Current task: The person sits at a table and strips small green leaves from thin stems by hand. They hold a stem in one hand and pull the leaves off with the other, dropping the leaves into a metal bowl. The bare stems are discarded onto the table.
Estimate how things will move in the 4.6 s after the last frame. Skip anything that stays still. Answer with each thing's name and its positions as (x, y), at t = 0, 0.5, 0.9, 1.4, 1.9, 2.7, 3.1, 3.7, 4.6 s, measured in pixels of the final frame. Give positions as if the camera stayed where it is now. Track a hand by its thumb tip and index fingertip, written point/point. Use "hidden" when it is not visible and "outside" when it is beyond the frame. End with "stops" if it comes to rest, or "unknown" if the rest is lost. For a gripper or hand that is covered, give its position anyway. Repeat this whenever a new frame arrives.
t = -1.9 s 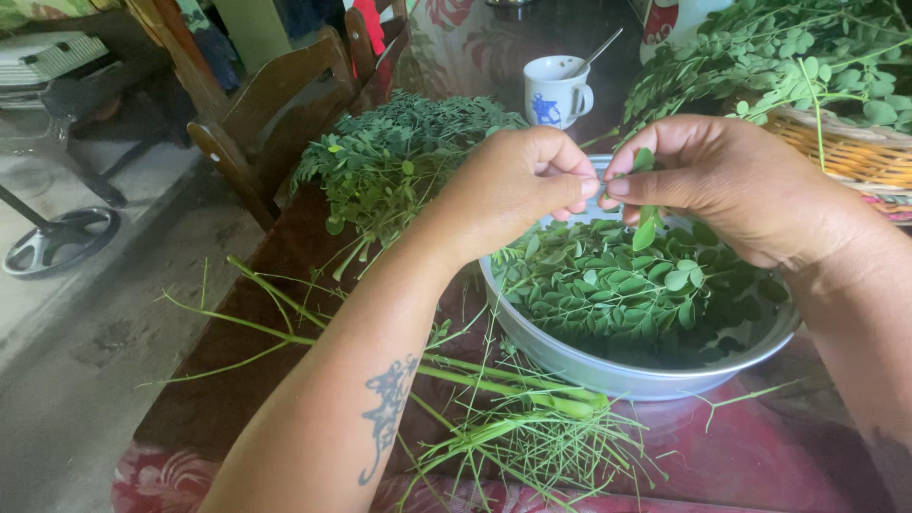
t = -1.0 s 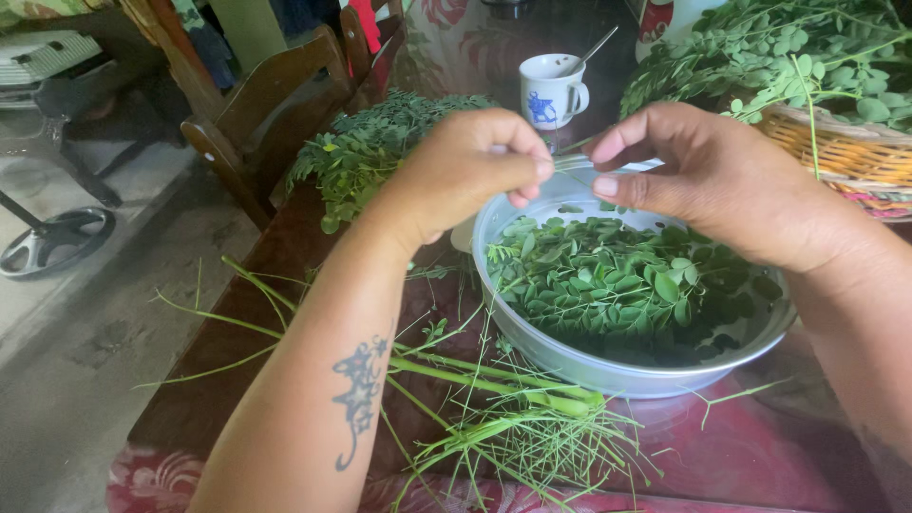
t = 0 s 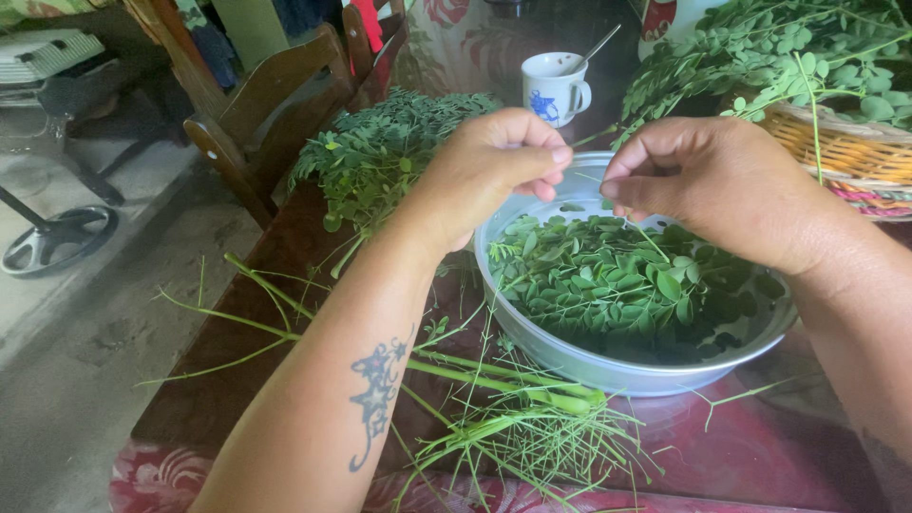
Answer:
large leafy moringa branch: (627, 284) (627, 284) (627, 284) (627, 284) (669, 272) (667, 285) (660, 284) (661, 275) (644, 270)
small moringa sprig: (598, 182) (604, 211) (517, 289) hidden hidden hidden hidden hidden hidden
small moringa sprig: hidden hidden hidden hidden hidden (674, 213) (692, 168) (660, 190) (663, 174)
left hand: (563, 155)/(564, 159) (581, 177)/(573, 186) (517, 166)/(534, 201) (660, 300)/(635, 270) (631, 261)/(623, 261) (609, 266)/(607, 267) (596, 275)/(601, 279) (594, 278)/(597, 278) (631, 182)/(626, 174)
right hand: (616, 194)/(610, 188) (615, 189)/(598, 189) (682, 147)/(667, 136) (691, 172)/(687, 157) (723, 227)/(732, 211) (719, 230)/(718, 209) (713, 197)/(717, 179) (679, 199)/(680, 195) (686, 204)/(686, 183)

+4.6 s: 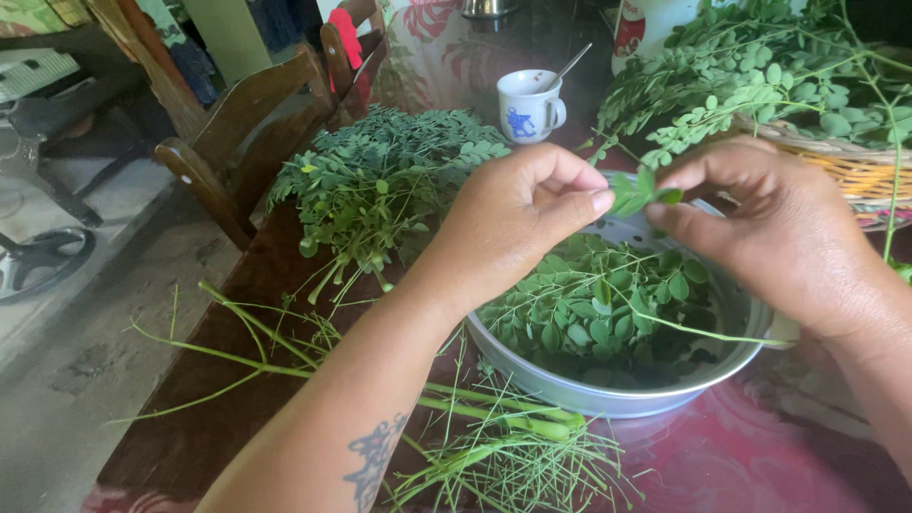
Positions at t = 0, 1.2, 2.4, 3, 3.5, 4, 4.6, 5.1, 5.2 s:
large leafy moringa branch: (613, 292) (613, 292) (613, 292) (632, 287) (626, 288) stops
small moringa sprig: (638, 192) (612, 193) (553, 316) hidden hidden hidden hidden hidden hidden
small moringa sprig: hidden hidden hidden (670, 234) (685, 198) (654, 221) (651, 216) (652, 210) (644, 213)
left hand: (607, 203)/(602, 193) (563, 178)/(559, 176) (559, 236)/(563, 264) (607, 274)/(589, 267) (608, 280)/(591, 270) (621, 226)/(615, 220) (619, 224)/(605, 229) (612, 226)/(604, 226) (600, 227)/(593, 229)
right hand: (662, 220)/(661, 200) (669, 208)/(661, 201) (694, 251)/(660, 220) (682, 252)/(687, 229) (700, 219)/(704, 200) (663, 245)/(645, 228) (644, 235)/(637, 215) (660, 225)/(651, 211) (664, 221)/(658, 207)

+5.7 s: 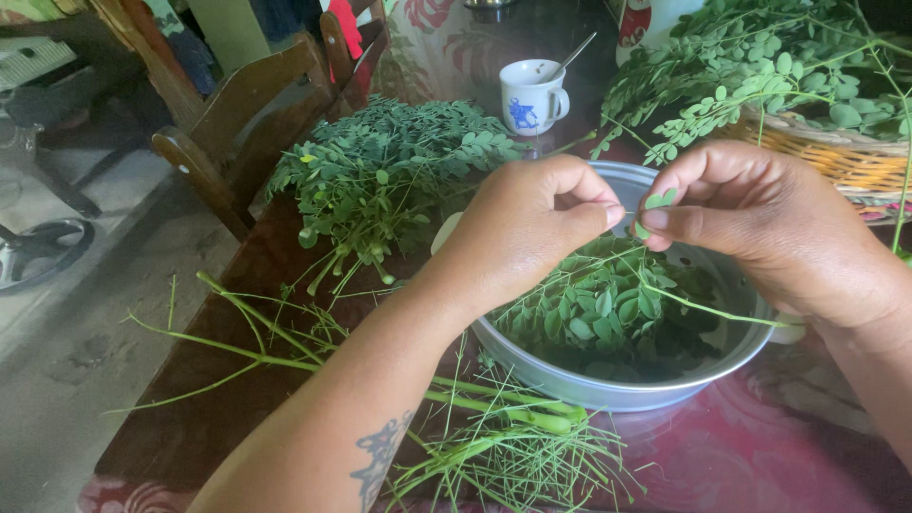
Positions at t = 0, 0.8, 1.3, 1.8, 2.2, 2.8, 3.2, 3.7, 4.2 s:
small moringa sprig: hidden hidden hidden hidden hidden (640, 211) (652, 187) (654, 189) (645, 199)
left hand: (613, 217)/(606, 216) (620, 232)/(608, 233) (603, 212)/(596, 213) (618, 271)/(613, 278) (592, 264)/(582, 259) (596, 269)/(586, 266) (608, 237)/(590, 215) (609, 264)/(599, 267) (605, 272)/(593, 274)
right hand: (664, 221)/(655, 206) (649, 225)/(640, 211) (670, 216)/(657, 205) (677, 259)/(652, 220) (646, 269)/(636, 236) (651, 242)/(651, 223) (671, 225)/(659, 199) (666, 211)/(656, 195) (650, 222)/(651, 196)

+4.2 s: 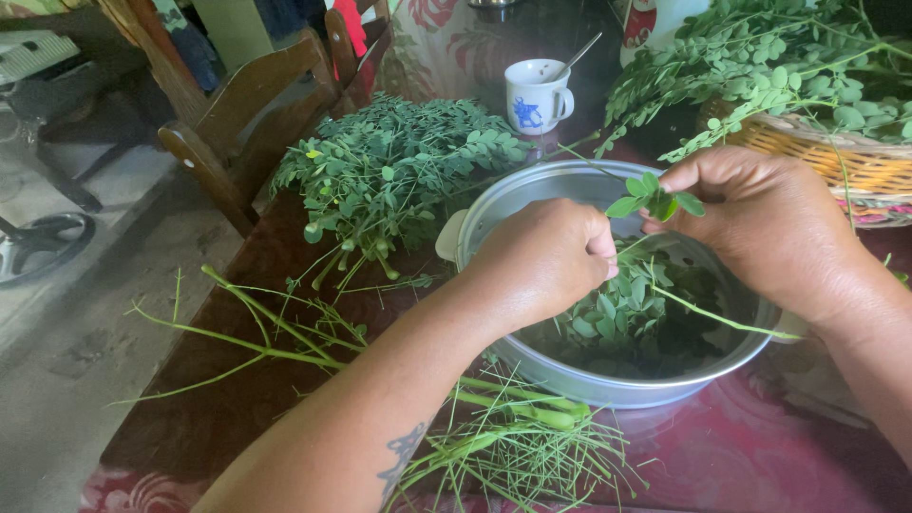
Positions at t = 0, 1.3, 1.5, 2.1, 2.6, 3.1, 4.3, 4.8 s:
small moringa sprig: (653, 198) (631, 199) (612, 194) (638, 204) (644, 204) (622, 204) (631, 182) (637, 184)
left hand: (612, 270)/(600, 272) (612, 204)/(606, 200) (591, 194)/(591, 185) (619, 209)/(606, 196) (616, 212)/(607, 208) (584, 208)/(579, 208) (606, 186)/(596, 177) (619, 186)/(602, 173)
right hand: (658, 221)/(658, 196) (644, 240)/(649, 185) (658, 225)/(652, 134) (648, 205)/(640, 198) (637, 215)/(630, 202) (663, 209)/(656, 199) (656, 209)/(651, 195) (653, 209)/(649, 197)

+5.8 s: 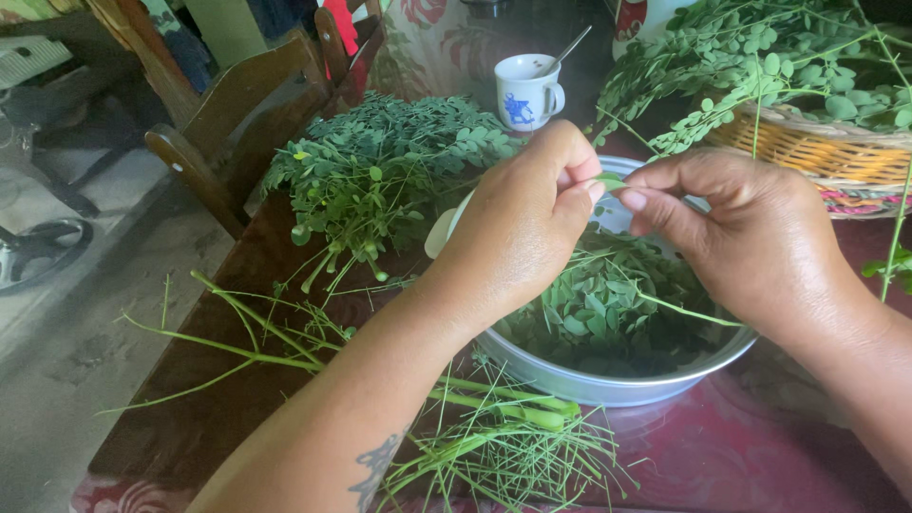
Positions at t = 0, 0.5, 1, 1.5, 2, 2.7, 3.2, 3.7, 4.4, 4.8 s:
small moringa sprig: (610, 181) (607, 206) (495, 335) hidden hidden hidden hidden hidden hidden hidden
branched moringa sprig: hidden hidden hidden hidden (563, 270) (550, 217) (553, 219) (563, 215) (544, 219) (567, 198)
left hand: (598, 182)/(585, 172) (580, 208)/(564, 210) (558, 170)/(558, 161) (555, 192)/(557, 192) (533, 217)/(531, 212) (535, 199)/(523, 191) (548, 201)/(540, 190) (546, 191)/(543, 192) (550, 163)/(568, 183) (563, 191)/(563, 197)
right hand: (635, 206)/(637, 189) (653, 193)/(640, 196) (521, 352)/(494, 315) (634, 215)/(628, 202) (589, 273)/(581, 257) (588, 208)/(569, 156) (570, 225)/(560, 187) (590, 224)/(588, 199) (626, 143)/(611, 147) (604, 185)/(586, 166)

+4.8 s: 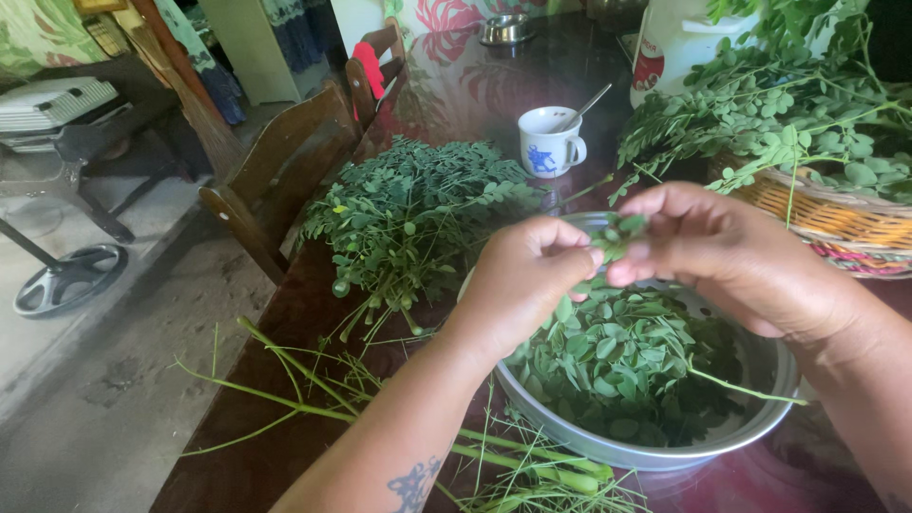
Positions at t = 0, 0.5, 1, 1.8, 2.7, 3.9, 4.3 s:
branched moringa sprig: (601, 259) (609, 269) (602, 270) (571, 252) (542, 285) (580, 247) (591, 275)
left hand: (598, 255)/(597, 258) (600, 265)/(589, 263) (593, 263)/(585, 263) (576, 256)/(575, 255) (572, 236)/(568, 248) (569, 245)/(563, 235) (584, 261)/(577, 255)
right hand: (638, 250)/(620, 229) (628, 268)/(613, 251) (644, 264)/(630, 251) (647, 255)/(637, 243) (647, 244)/(638, 240) (648, 245)/(634, 225) (617, 274)/(607, 233)

